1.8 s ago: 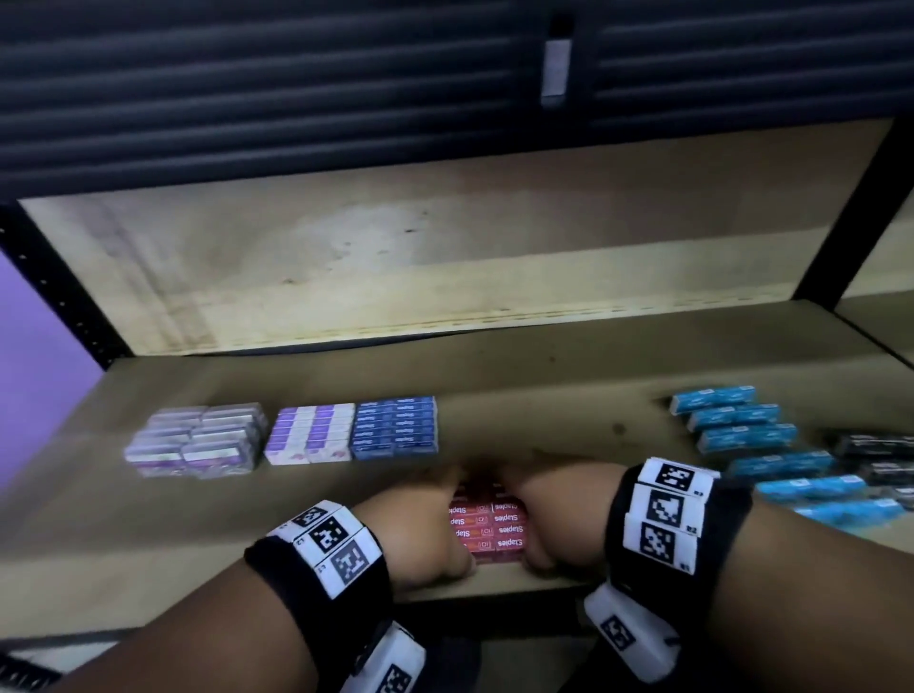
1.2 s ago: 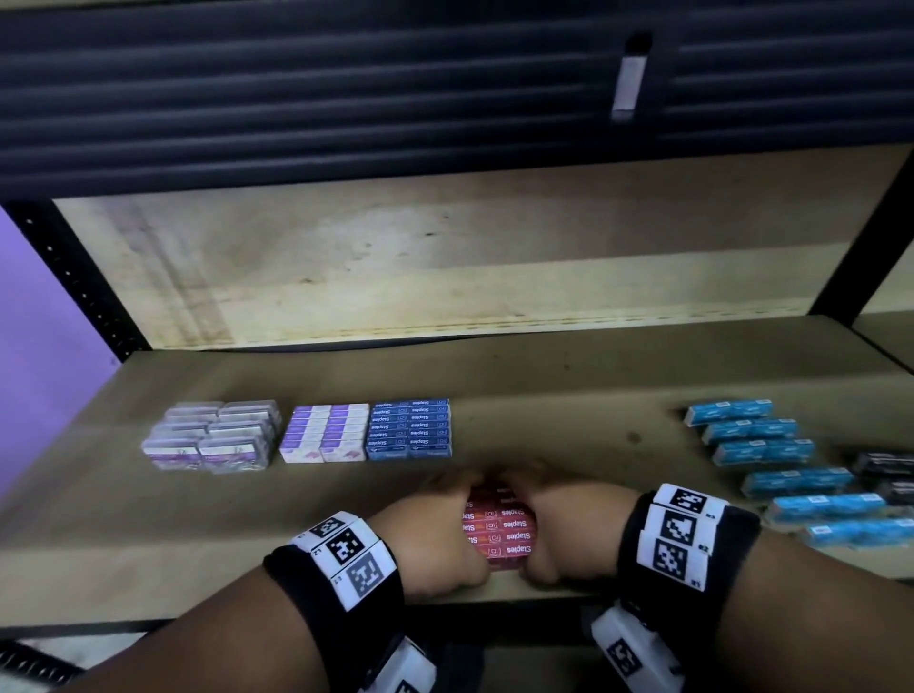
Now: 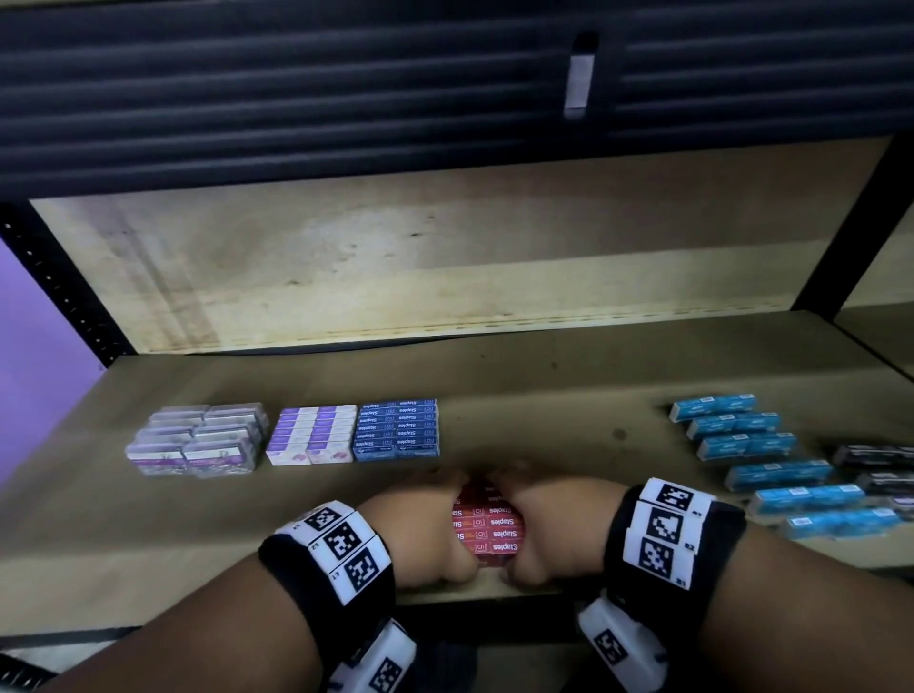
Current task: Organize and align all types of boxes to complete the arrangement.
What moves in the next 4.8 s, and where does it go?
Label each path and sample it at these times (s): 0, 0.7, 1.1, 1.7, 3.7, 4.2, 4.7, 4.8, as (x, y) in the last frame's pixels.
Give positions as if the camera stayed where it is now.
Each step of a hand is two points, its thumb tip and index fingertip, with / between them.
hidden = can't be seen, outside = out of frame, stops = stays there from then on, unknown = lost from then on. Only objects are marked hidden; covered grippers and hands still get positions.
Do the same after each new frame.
bunch of red staple boxes: (488, 524) (504, 485) (494, 431) (493, 429) (491, 420) stops
bunch of light blue staple boxes: (771, 464) (771, 464) (771, 464) (771, 464) (784, 474) (808, 490) (833, 493) (833, 496)
left hand: (473, 562)/(474, 507) (483, 527)/(451, 483) (476, 437)/(466, 421) (419, 366)/(404, 358) (684, 413)/(677, 419) (717, 446)/(718, 453) (845, 556)/(813, 509) (828, 551)/(785, 486)
right hand: (509, 571)/(488, 506) (520, 523)/(504, 475) unknown

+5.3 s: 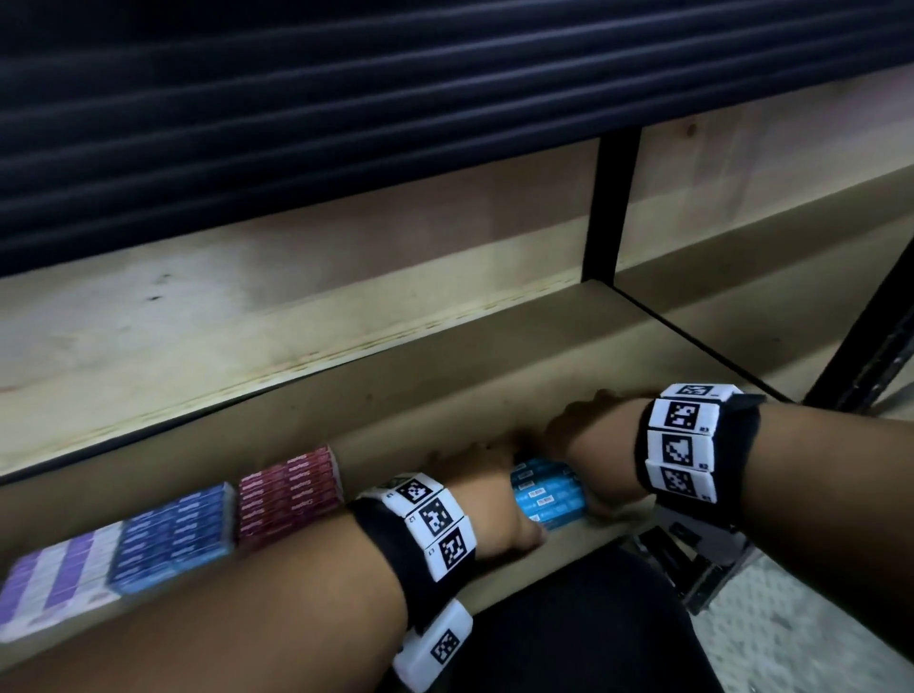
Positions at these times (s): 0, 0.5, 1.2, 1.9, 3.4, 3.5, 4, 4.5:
bunch of light blue staple boxes: (547, 493) (413, 556) (258, 623) (270, 624) (268, 628) stops
single light blue staple box: hidden hidden hidden hidden (266, 660) (259, 663) outside outside
left hand: (549, 544)/(529, 469) (414, 607)/(393, 527) (260, 674)/(263, 567) (255, 671)/(265, 549) (253, 680)/(234, 598) (246, 683)/(228, 615) outside/(204, 691) outside/(240, 663)
right hand: (592, 520)/(548, 468) (471, 581)/(444, 528) (300, 666)/(257, 558) (327, 645)/(272, 552) (319, 659)/(276, 557) (317, 661)/(277, 555) (316, 660)/(273, 559) (314, 659)/(268, 553)

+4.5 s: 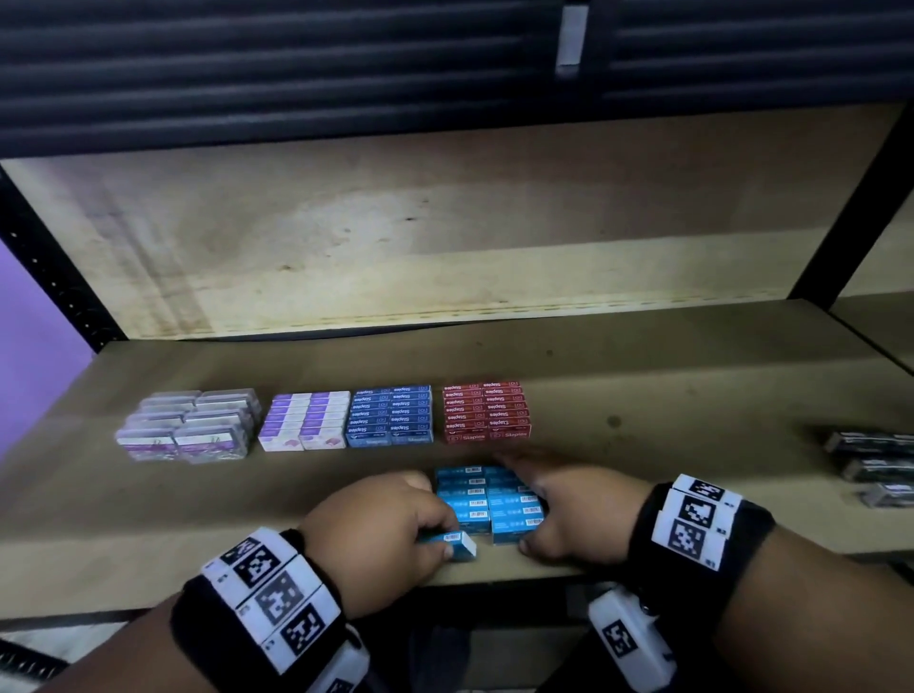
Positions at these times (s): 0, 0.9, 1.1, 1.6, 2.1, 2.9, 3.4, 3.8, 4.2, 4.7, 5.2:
bunch of light blue staple boxes: (488, 503) (499, 506) (500, 507) (495, 508) (495, 507) (543, 514) (605, 446) (573, 415) (574, 409) hidden hidden
left hand: (460, 549)/(458, 524) (474, 550)/(484, 471) (478, 551)/(484, 470) (479, 544)/(485, 469) (479, 539)/(487, 470) (531, 546)/(512, 482) (581, 452)/(567, 435) (567, 437)/(548, 400) (559, 432)/(548, 401) (722, 405)/(697, 380) (839, 422)/(820, 425)
right hand: (514, 546)/(481, 450) (519, 547)/(508, 422) (515, 545)/(490, 458) (515, 542)/(483, 464) (516, 539)/(483, 457) (576, 557)/(560, 484) (633, 466)/(597, 417) (603, 433)/(576, 391) (601, 438)/(579, 383) (865, 352)/(833, 340) outside/(907, 427)

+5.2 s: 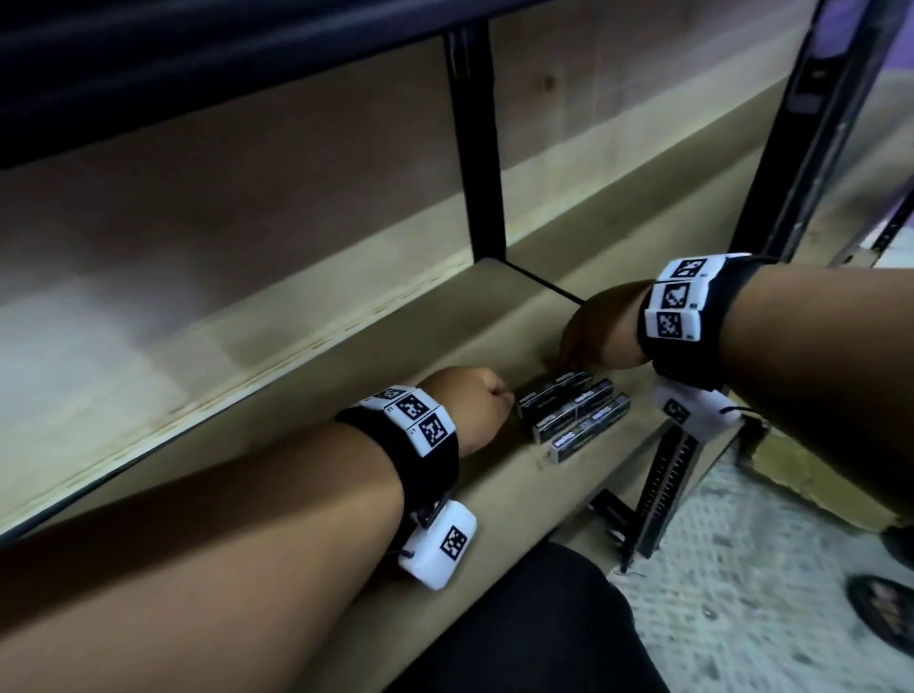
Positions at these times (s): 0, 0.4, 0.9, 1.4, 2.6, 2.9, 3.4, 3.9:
bunch of black staple boxes: (574, 414) (578, 416) (586, 413) (574, 430) (297, 644) (312, 637) (398, 556) (403, 467)
left hand: (511, 393)/(507, 397) (520, 396)/(530, 396) (587, 428)/(547, 427) (562, 454)/(540, 434) (259, 690)/(263, 656) (292, 676)/(282, 631) (378, 586)/(367, 536) (388, 496)/(363, 484)
right hand: (575, 361)/(567, 362) (585, 362)/(582, 361) (607, 403)/(594, 396) (608, 434)/(594, 428) (336, 641)/(309, 627) (353, 634)/(328, 621) (423, 564)/(412, 535) (436, 457)/(415, 447)

